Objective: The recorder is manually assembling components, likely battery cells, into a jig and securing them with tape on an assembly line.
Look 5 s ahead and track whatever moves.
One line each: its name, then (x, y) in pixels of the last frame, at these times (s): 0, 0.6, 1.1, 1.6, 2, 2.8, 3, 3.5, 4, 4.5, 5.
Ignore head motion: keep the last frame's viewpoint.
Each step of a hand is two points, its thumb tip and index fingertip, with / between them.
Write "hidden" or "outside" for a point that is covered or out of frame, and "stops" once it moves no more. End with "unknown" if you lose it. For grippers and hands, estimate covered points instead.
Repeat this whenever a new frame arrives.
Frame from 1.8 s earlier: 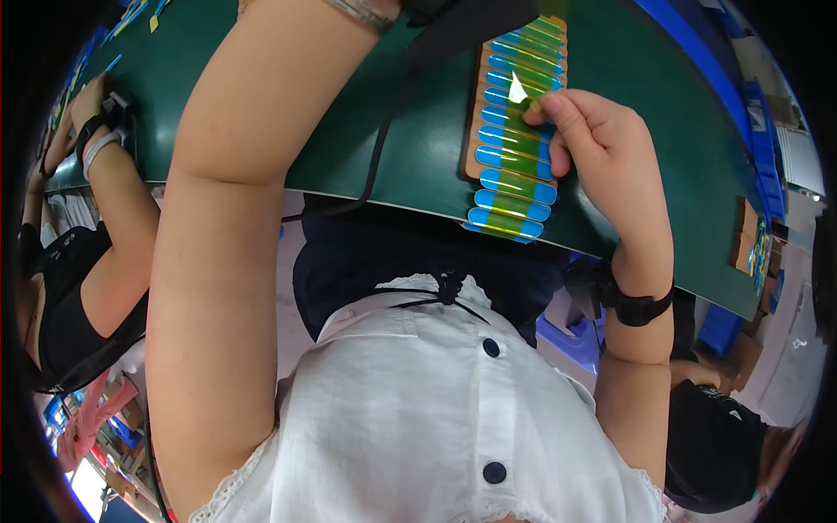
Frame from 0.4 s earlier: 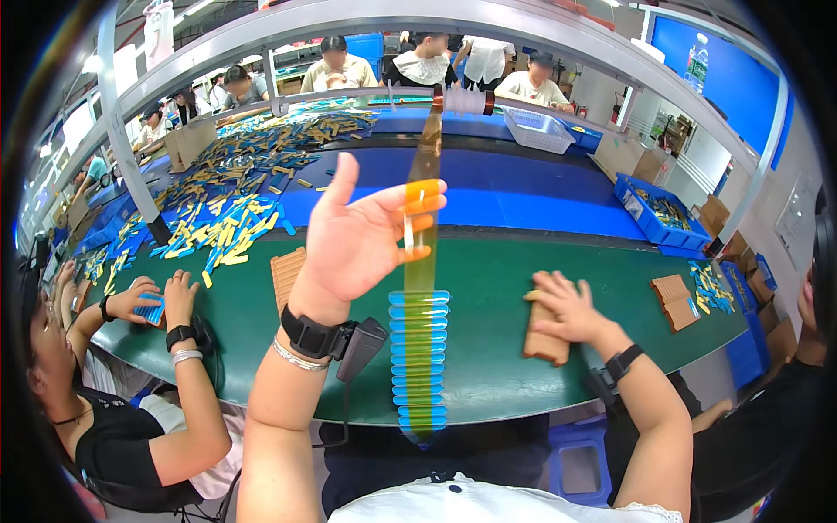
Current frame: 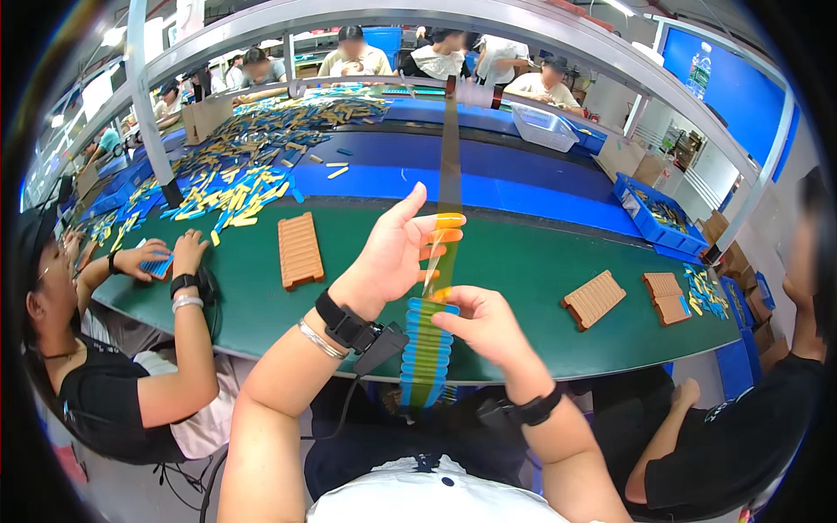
yellow tape strip with blue cells: (435, 294) (458, 359) (454, 277) (442, 262) (434, 263) (438, 275) (451, 269) (452, 269) (448, 264) (458, 256) (460, 250)
left hand: (415, 184)/(464, 222) (411, 215)/(474, 261) (417, 98)/(470, 122) (414, 119)/(468, 135) (414, 118)/(460, 130) (426, 121)/(455, 132) (446, 120)/(465, 135) (451, 120)/(461, 140) (463, 131)/(467, 140) (453, 116)/(464, 136) (450, 115)/(469, 130)
right hand: (432, 318)/(430, 295) (459, 476)/(450, 469) (481, 339)/(490, 304) (487, 329)/(489, 320) (490, 331)/(491, 322) (491, 330)/(490, 322) (498, 330)/(498, 324) (501, 326)/(500, 322) (496, 326)/(494, 319) (501, 321)/(501, 313) (504, 319)/(504, 312)

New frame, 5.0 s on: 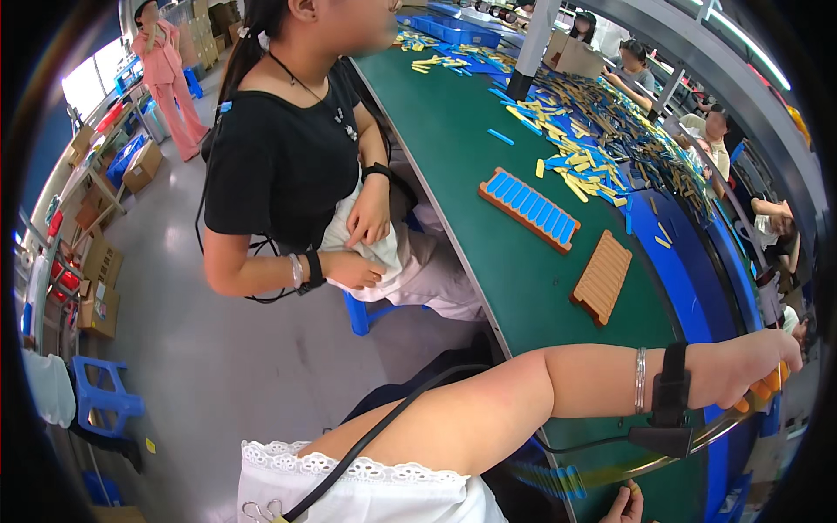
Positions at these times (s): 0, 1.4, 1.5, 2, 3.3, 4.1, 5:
yellow tape strip with blue cells: (693, 442) (694, 438) (693, 439) (695, 435) (692, 439) (700, 382) (676, 427)
orange grooved jig: (530, 209) (530, 209) (530, 209) (530, 209) (530, 209) (547, 223) (623, 415)
left hand: (791, 368)/(780, 378) (792, 352)/(785, 364) (791, 352)/(786, 367) (792, 347)/(784, 374) (798, 347)/(790, 363) (799, 272)/(792, 324) (792, 295)/(791, 364)
right hand: (626, 488)/(630, 482) (618, 490)/(620, 486) (617, 490)/(620, 488) (615, 489)/(618, 486) (604, 493)/(615, 482) (582, 241)/(552, 192) (663, 420)/(665, 383)

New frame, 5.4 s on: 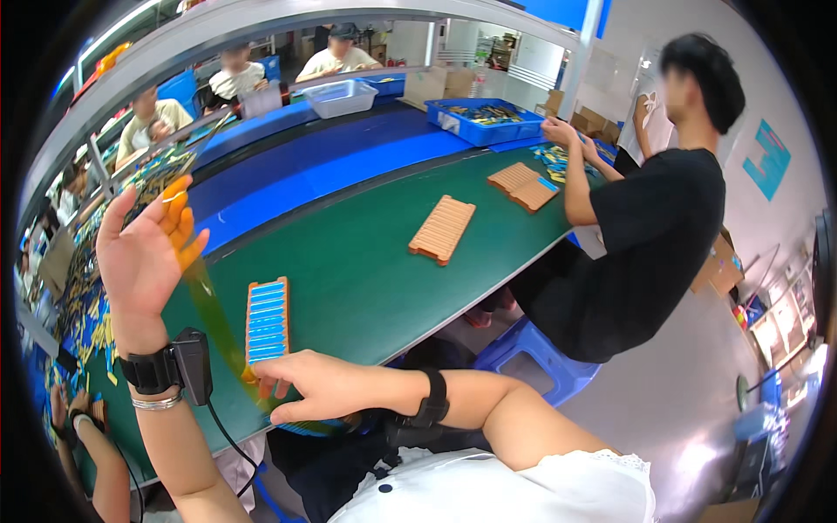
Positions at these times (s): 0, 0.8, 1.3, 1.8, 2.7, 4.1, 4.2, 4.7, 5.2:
yellow tape strip with blue cells: (220, 327) (227, 314) (228, 304) (240, 324) (283, 337) (263, 354) (265, 354) (285, 350) (215, 331)
orange grooved jig: (268, 323) (268, 323) (289, 336) (303, 350) (265, 344) (265, 344) (265, 344) (265, 344) (285, 359)
left hand: (133, 190)/(190, 173) (132, 173)/(177, 162) (140, 176)/(176, 168) (140, 174)/(171, 180) unknown
right hand: (279, 421)/(254, 377) (333, 381)/(315, 342) (253, 279)/(286, 262) (254, 339)/(246, 299) (319, 397)/(296, 375) (273, 353)/(294, 356) (272, 346)/(294, 356) (250, 291)/(266, 307) (289, 328)/(305, 325)

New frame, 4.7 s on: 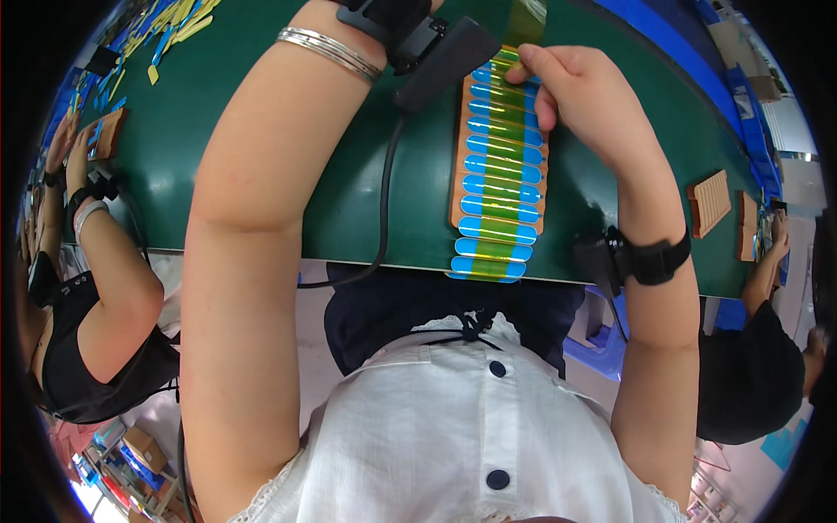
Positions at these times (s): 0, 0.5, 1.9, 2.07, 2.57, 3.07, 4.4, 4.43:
yellow tape strip with blue cells: (505, 157) (528, 99) (613, 293) (677, 298) (734, 168) (716, 129) (647, 109) (648, 118)
orange grooved jig: (502, 141) (536, 201) (252, 62) stops
right hand: (523, 47)/(515, 79) (553, 148)/(557, 151) (541, 428)/(541, 415) (565, 415)/(567, 395) (573, 486)/(588, 419) (395, 411)/(398, 366) (412, 453)/(442, 362) (417, 450)/(455, 358)

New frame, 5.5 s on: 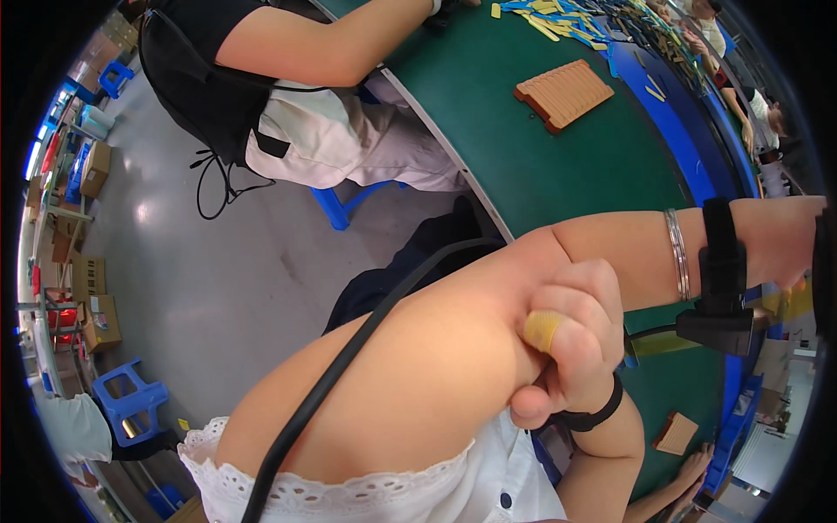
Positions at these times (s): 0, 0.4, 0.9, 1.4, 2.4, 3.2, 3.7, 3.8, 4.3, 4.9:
yellow tape strip with blue cells: (674, 343) (674, 341) (679, 336) (681, 334) (753, 324) (748, 328) (754, 334) (755, 338) (742, 346) (745, 333)
left hand: (810, 255)/(808, 267) (803, 237)/(802, 246) (806, 234)/(806, 240) (802, 235)/(806, 228) unknown
right hand: (499, 414)/(527, 323) (471, 427)/(547, 391) (519, 429)/(526, 304) (473, 421)/(503, 351) (461, 290)/(498, 271) (463, 285)/(501, 259) (455, 282)/(523, 274) (458, 282)/(523, 273) (455, 294)/(522, 279) (459, 324)/(526, 307)

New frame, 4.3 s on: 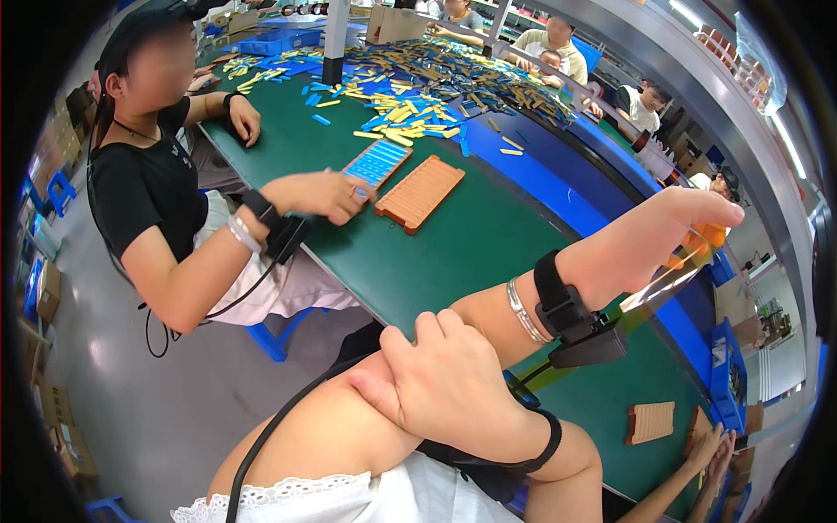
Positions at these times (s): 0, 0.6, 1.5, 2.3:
yellow tape strip with blue cells: (625, 320) (621, 309) (602, 269) (564, 250)
orange grooved jig: (375, 165) (375, 165) (375, 165) (398, 216)
left hand: (731, 205)/(727, 229) (730, 192)/(723, 220) (670, 97)/(700, 186) (622, 94)/(647, 117)
right hand: (353, 378)/(405, 355) (360, 397)/(411, 374) (527, 221)/(520, 193) (432, 202)/(393, 193)

